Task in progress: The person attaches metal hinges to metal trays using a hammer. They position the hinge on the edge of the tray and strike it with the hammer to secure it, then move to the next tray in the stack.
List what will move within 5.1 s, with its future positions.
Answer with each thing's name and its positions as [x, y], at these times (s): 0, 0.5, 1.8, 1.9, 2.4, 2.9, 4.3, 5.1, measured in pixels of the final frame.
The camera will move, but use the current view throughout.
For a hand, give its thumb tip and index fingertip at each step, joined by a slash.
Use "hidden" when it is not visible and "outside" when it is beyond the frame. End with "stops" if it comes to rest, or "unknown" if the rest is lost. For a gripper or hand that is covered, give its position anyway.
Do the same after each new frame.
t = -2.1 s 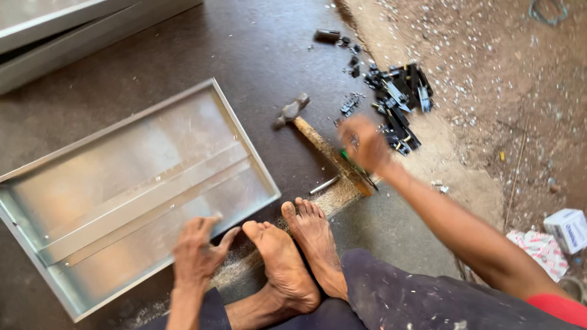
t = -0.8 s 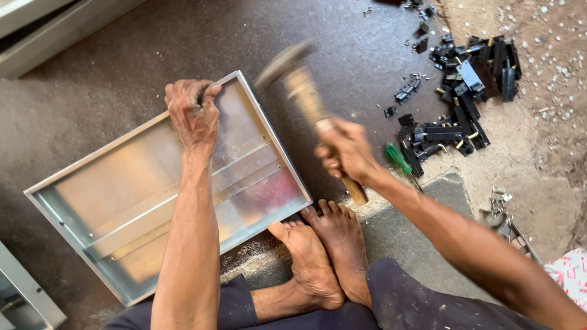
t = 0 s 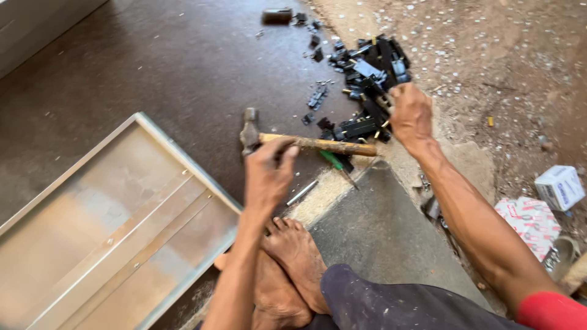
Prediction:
wooden-handled hammer: [305, 143] [305, 143] [305, 143] [305, 143] [305, 143] [305, 143] [233, 147] [286, 112]
black hinge with brass pin: hidden hidden [135, 170] [140, 170] [136, 158] [129, 157] [141, 154] [129, 155]
short thick steel cylinder: hidden hidden [317, 91] [284, 105] [192, 169] hidden hidden hidden
left hand: [295, 150]/[296, 142] [314, 154]/[314, 148] [137, 180]/[126, 165] [144, 176]/[132, 160] [132, 168]/[129, 162] [137, 167]/[123, 158] [153, 157]/[143, 160] [272, 204]/[274, 195]
right hand: [386, 95]/[390, 93] [376, 93]/[379, 91] [296, 88]/[299, 87] [266, 102]/[267, 98] [176, 165]/[168, 159] [153, 140]/[149, 124] [251, 178]/[271, 179] [296, 153]/[303, 171]

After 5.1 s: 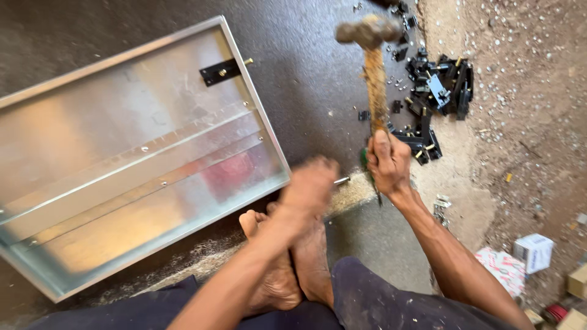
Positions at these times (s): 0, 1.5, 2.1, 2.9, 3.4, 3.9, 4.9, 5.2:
wooden-handled hammer: [376, 92] [338, 90] [415, 96] [360, 106] [330, 102] [343, 69] [366, 154] [366, 154]
black hinge with brass pin: [222, 72] [222, 72] [222, 72] [222, 72] [222, 72] [222, 72] [235, 67] [231, 69]
thin silver punch: [341, 181] [226, 47] [351, 61] stops
short thick steel cylinder: hidden hidden hidden [227, 35] [239, 50] [236, 42] [300, 153] [300, 153]
left hand: [323, 174]/[329, 166] [232, 61]/[236, 46] [365, 126]/[374, 117] [241, 44]/[241, 21] [229, 58]/[233, 34] [234, 53]/[233, 30] [230, 78]/[213, 71] [230, 78]/[212, 79]
right hand: [381, 133]/[372, 152] [356, 128]/[351, 144] [424, 134]/[413, 158] [370, 138]/[370, 162] [352, 143]/[349, 162] [352, 129]/[348, 144] [393, 49]/[400, 40] [393, 45]/[398, 47]

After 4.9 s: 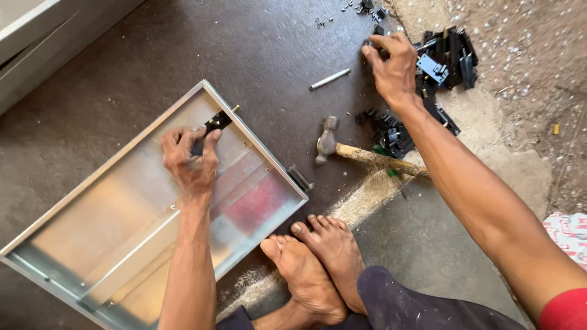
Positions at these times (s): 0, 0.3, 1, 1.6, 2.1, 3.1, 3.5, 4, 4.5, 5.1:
shallow metal tray: [158, 215] [158, 215] [139, 274] [147, 235] [144, 229] [167, 205] [167, 206] [171, 205] [171, 205] [179, 200]
wooden-handled hammer: [371, 158] [371, 158] [371, 158] [371, 158] [362, 143] [329, 114] [277, 137] [281, 136] [283, 135] [345, 93]
black hinge with brass pin: [217, 122] [215, 123] [204, 116] [204, 116] [204, 116] [215, 104] [215, 101] [217, 103] [220, 103] [226, 100]
short thick steel cylinder: [300, 178] [300, 178] [306, 208] [357, 177] [357, 177] [357, 177] [357, 177] [357, 177] [357, 177] hidden
left hand: [216, 132]/[200, 131] [216, 132]/[201, 138] [192, 301]/[187, 306] [241, 257]/[230, 265] [161, 155]/[138, 154] [205, 111]/[163, 94] [203, 109]/[166, 91] [205, 107]/[169, 88] [205, 111]/[167, 90] [208, 108]/[157, 72]
right hand: [366, 49]/[371, 38] [367, 44]/[372, 44] [262, 163]/[261, 154] [343, 157]/[352, 139] [370, 175]/[382, 163] [334, 161]/[347, 168] [298, 170]/[317, 180] [301, 174]/[318, 186] [307, 172]/[324, 184] [317, 168]/[321, 173]

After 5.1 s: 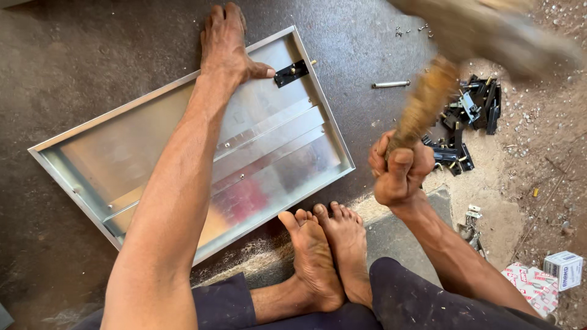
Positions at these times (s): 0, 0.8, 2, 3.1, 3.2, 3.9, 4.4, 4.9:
shallow metal tray: [202, 154] [200, 147] [151, 172] [153, 134] stops
wooden-handled hammer: [427, 101] [370, 134] [374, 159] stops
black hinge with brass pin: [291, 73] [76, 237] stops
black hinge with brass pin: hidden hidden hidden [314, 159] [287, 154] [289, 143] [295, 141] [299, 135]
short thick steel cylinder: hidden hidden hidden hidden hidden [353, 137] [316, 152] [323, 148]
left hand: [272, 74]/[241, 21] [278, 62]/[259, 44] [165, 259]/[164, 234] [286, 174]/[297, 151] [264, 164]/[267, 140] [265, 144]/[268, 134] [273, 145]/[268, 134] [280, 135]/[275, 125]
right hand: [384, 156]/[372, 165] [383, 171]/[381, 183] [274, 211]/[268, 199] [409, 105]/[410, 101] [420, 82]/[423, 76] [334, 122]/[329, 118] [295, 145]/[303, 137] [307, 138]/[313, 127]

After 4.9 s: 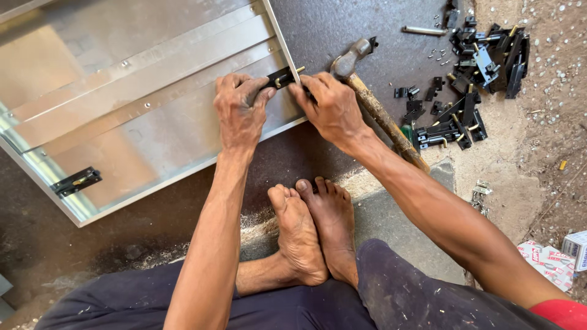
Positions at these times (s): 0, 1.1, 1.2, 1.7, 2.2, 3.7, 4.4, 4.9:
wooden-handled hammer: [381, 115] [329, 106] [320, 96] [394, 168] [368, 150] [468, 105] [363, 135] [530, 108]
thin silver punch: [424, 30] [424, 30] [424, 30] [403, 47] [258, 43] [352, 148] stops
short thick steel cylinder: [308, 93] [395, 159] [395, 159] [395, 159] [395, 159] [385, 156] [277, 62] [283, 70]
left hand: [272, 91]/[266, 79] [273, 88]/[266, 87] [273, 87]/[267, 83] [384, 48]/[395, 45] [271, 44]/[271, 36] [369, 157]/[386, 152] [273, 66]/[277, 47] [276, 73]/[281, 58]
right hand: [298, 91]/[305, 79] [345, 138]/[348, 144] [345, 135]/[351, 145] [397, 202]/[389, 221] [385, 190]/[387, 204] [463, 147]/[448, 169] [379, 169]/[383, 183] [411, 158]/[393, 154]

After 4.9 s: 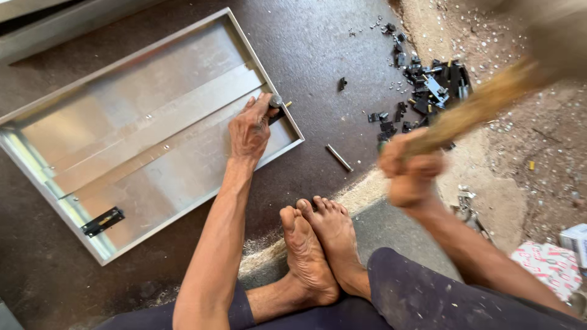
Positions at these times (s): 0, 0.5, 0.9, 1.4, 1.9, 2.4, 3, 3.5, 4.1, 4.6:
wooden-handled hammer: [477, 105] [412, 119] [390, 153] [404, 163] [404, 163] [404, 163] [364, 133] [311, 137] [309, 140] [316, 135]
black hinge with brass pin: [276, 114] [276, 114] [282, 113] [289, 110] [266, 104] [266, 104] [266, 104] [266, 104] [266, 104] [267, 98]
short thick steel cylinder: [274, 103] [276, 98] [379, 157] stops
left hand: [268, 107]/[271, 93] [269, 103]/[269, 89] [286, 127]/[277, 105] [271, 126]/[264, 116] [267, 172]/[258, 166] [264, 155]/[254, 150] [265, 154]/[259, 150] [270, 154]/[263, 148] [274, 153]/[266, 146] [258, 96]/[244, 91]
right hand: [394, 162]/[379, 162] [374, 157]/[370, 162] [405, 180]/[420, 189] [359, 29]/[364, 20] [343, 146]/[334, 140] [332, 151]/[339, 123] [383, 170]/[386, 161] [340, 165]/[343, 179] [343, 167]/[348, 182] [350, 163]/[353, 177]

